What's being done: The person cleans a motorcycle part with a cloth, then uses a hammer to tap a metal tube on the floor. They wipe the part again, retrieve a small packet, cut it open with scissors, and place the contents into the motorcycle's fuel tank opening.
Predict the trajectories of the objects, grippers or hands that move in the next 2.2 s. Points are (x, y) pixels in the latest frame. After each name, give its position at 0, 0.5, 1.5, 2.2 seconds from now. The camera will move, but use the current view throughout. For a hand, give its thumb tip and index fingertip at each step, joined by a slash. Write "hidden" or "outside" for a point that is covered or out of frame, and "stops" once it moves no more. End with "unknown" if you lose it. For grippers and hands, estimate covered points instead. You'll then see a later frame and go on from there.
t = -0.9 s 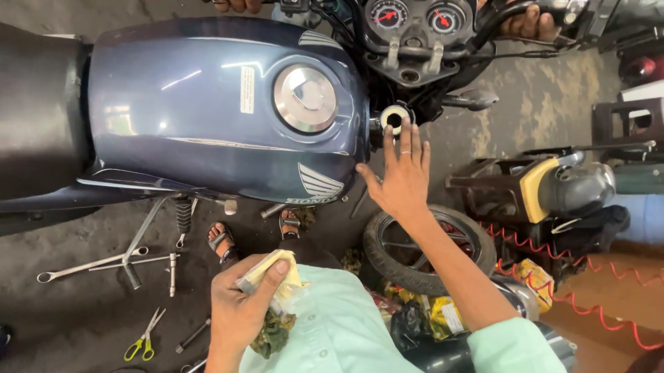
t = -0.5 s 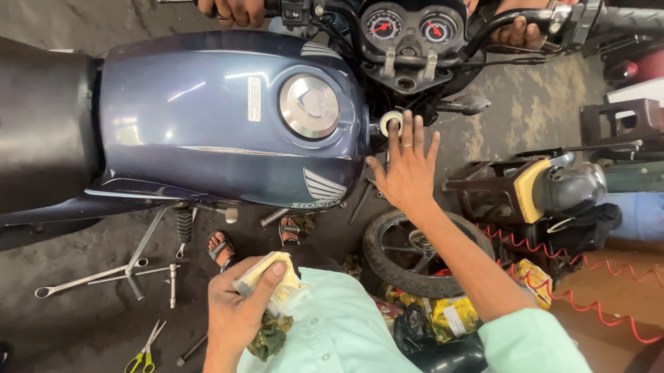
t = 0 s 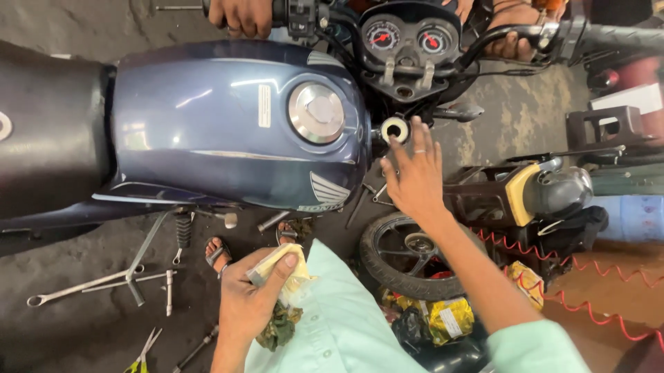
small plastic packet of yellow grease: (282, 267) (291, 258) (359, 240) (348, 268)
crumpled dark green cloth: (280, 325) (287, 317) (369, 288) (366, 312)
left hand: (291, 259)/(292, 252) (300, 249)/(301, 246) (368, 231)/(365, 228) (352, 257)/(355, 258)
right hand: (382, 166)/(392, 139) (383, 171)/(400, 141) (424, 203)/(409, 165) (420, 156)/(398, 119)

